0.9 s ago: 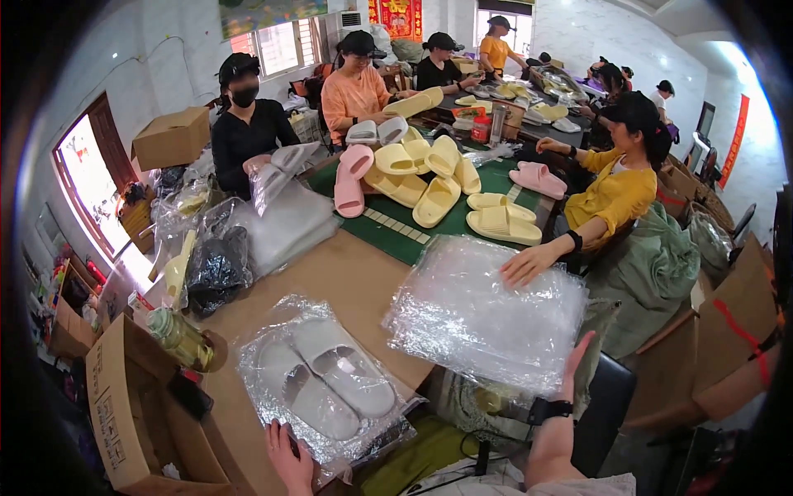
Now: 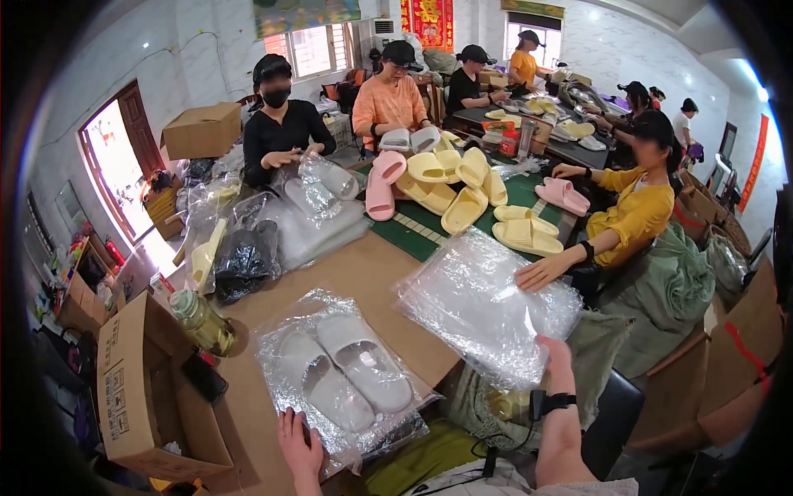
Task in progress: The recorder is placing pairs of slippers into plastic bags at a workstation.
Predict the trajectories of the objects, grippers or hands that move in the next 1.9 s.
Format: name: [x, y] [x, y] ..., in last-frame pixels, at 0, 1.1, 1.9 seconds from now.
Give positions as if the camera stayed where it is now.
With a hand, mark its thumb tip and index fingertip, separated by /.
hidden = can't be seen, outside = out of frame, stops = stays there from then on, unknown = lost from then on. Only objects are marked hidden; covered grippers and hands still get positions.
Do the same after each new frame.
stack of clear plastic bags: [487, 305] [386, 372] [356, 390]
left hand: [314, 433]/[302, 417] [245, 443]/[217, 374] [284, 423]/[286, 401]
right hand: [538, 338]/[538, 336] [498, 344]/[495, 304] [486, 342]/[456, 350]

